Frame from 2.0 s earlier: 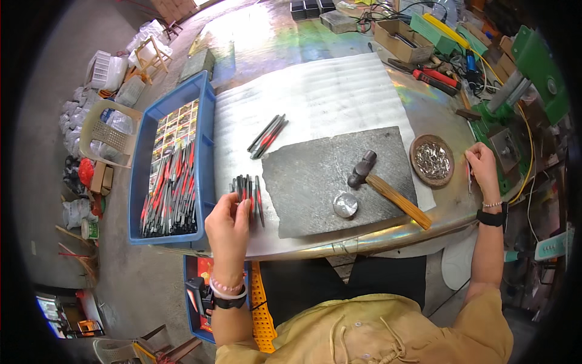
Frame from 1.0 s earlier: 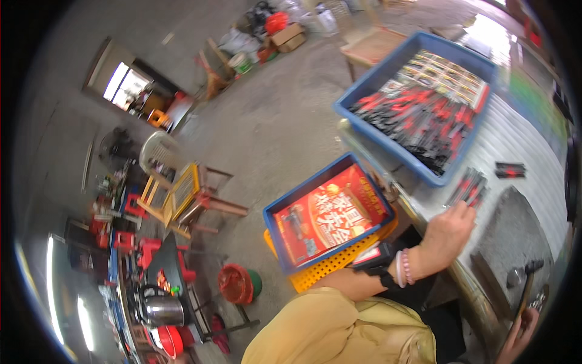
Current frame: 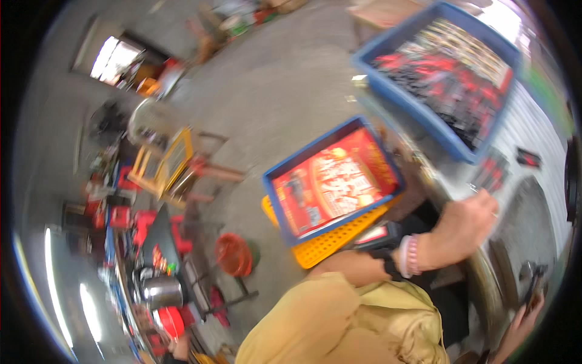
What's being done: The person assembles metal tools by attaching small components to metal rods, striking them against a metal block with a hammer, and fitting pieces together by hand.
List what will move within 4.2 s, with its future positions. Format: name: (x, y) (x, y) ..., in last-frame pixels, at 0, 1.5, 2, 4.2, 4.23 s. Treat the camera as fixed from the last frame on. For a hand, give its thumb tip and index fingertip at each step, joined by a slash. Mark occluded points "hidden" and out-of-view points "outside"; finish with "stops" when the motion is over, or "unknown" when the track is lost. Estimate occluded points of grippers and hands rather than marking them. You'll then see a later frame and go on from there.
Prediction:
red and black metal rod tool: hidden (525, 197) (512, 242) (503, 258) (503, 257)
left hand: (482, 216)/(484, 209) (525, 181)/(525, 179) (508, 244)/(515, 243) (501, 274)/(504, 273) (501, 272)/(503, 272)
right hand: (524, 307)/(534, 294) (519, 313)/(522, 307) (527, 296)/(530, 297) (507, 298)/(510, 294) (508, 298)/(510, 294)

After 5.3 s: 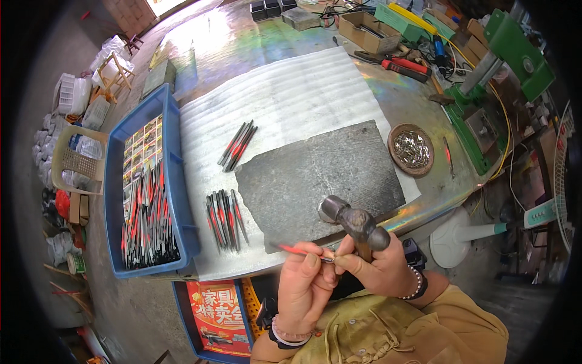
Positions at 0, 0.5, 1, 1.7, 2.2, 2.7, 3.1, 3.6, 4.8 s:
ball-peen hammer with wooden handle: (361, 238) (371, 226) (321, 211) (363, 191) (360, 193) (360, 193) (358, 194) (357, 194) (344, 246)
red and black metal rod tool: (298, 251) (295, 256) (263, 239) (279, 220) (285, 219) (282, 215) (282, 213) (283, 207) hidden
small silver metal component: (329, 259) (329, 265) (300, 248) hidden hidden hidden hidden hidden hidden
left hand: (307, 256)/(316, 248) (303, 259)/(309, 253) (273, 242)/(274, 236) (313, 218)/(311, 213) (317, 216)/(315, 212) (315, 215)/(312, 211) (316, 213)/(313, 211) (314, 206)/(309, 209) (340, 238)/(340, 215)
right hand: (338, 260)/(338, 248) (349, 249)/(353, 215) (340, 224)/(329, 194) (360, 204)/(355, 192) (360, 206)/(356, 193) (359, 206)/(357, 194) (359, 206)/(357, 194) (360, 206)/(360, 193) (348, 247)/(345, 224)

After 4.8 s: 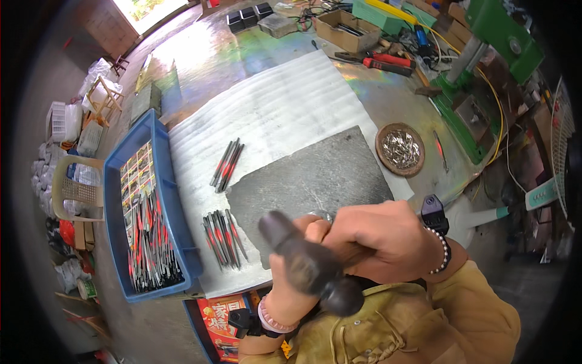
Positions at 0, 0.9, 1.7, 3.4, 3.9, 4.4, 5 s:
ball-peen hammer with wooden handle: (332, 262) (385, 247) (386, 246) (360, 193) stops
left hand: (333, 249)/(330, 228) (319, 237)/(327, 226) (318, 234)/(326, 227) (288, 259)/(301, 261) (295, 263)/(306, 265) (293, 266)/(306, 266) (292, 268)/(309, 267)
right hand: (334, 264)/(327, 244) (401, 271)/(383, 227) (405, 271)/(390, 224) unknown

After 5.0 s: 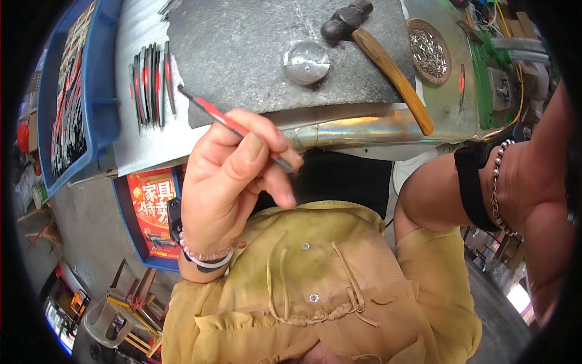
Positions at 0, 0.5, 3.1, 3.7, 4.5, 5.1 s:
red and black metal rod tool: (233, 126) (232, 121) (346, 155) (277, 164) (288, 131) (251, 147)
red and black metal rod tool: (462, 86) (462, 86) (462, 86) (462, 86) (462, 86) (468, 76)
small silver metal component: (287, 167) (291, 162) hidden hidden (340, 164) hidden

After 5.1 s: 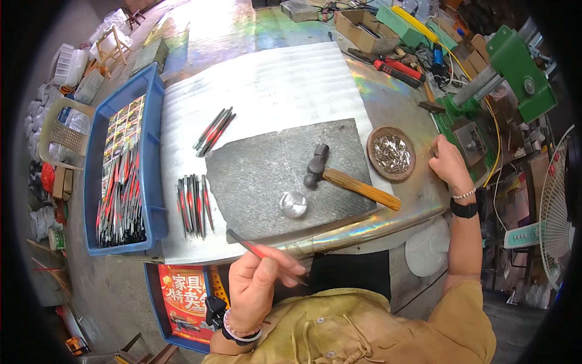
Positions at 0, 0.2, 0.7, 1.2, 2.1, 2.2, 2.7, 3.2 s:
red and black metal rod tool: (263, 255) (278, 263) (318, 271) (314, 275) (316, 283) (316, 285) (322, 279) hidden
red and black metal rod tool: (434, 149) (451, 176) (338, 285) (331, 267) (326, 278) (326, 279) (335, 270) (330, 275)
left hand: (271, 257)/(284, 256) (287, 265)/(294, 252) (319, 280)/(325, 261) (314, 281)/(317, 270) (317, 290)/(317, 285) (317, 291)/(317, 286) (325, 287)/(326, 287) (334, 273)/(336, 268)
right hand: (440, 156)/(439, 147) (452, 166)/(452, 162) (343, 283)/(339, 274) (318, 276)/(317, 258) (318, 285)/(315, 276) (318, 286)/(316, 277) (329, 276)/(334, 274) (332, 242)/(341, 248)

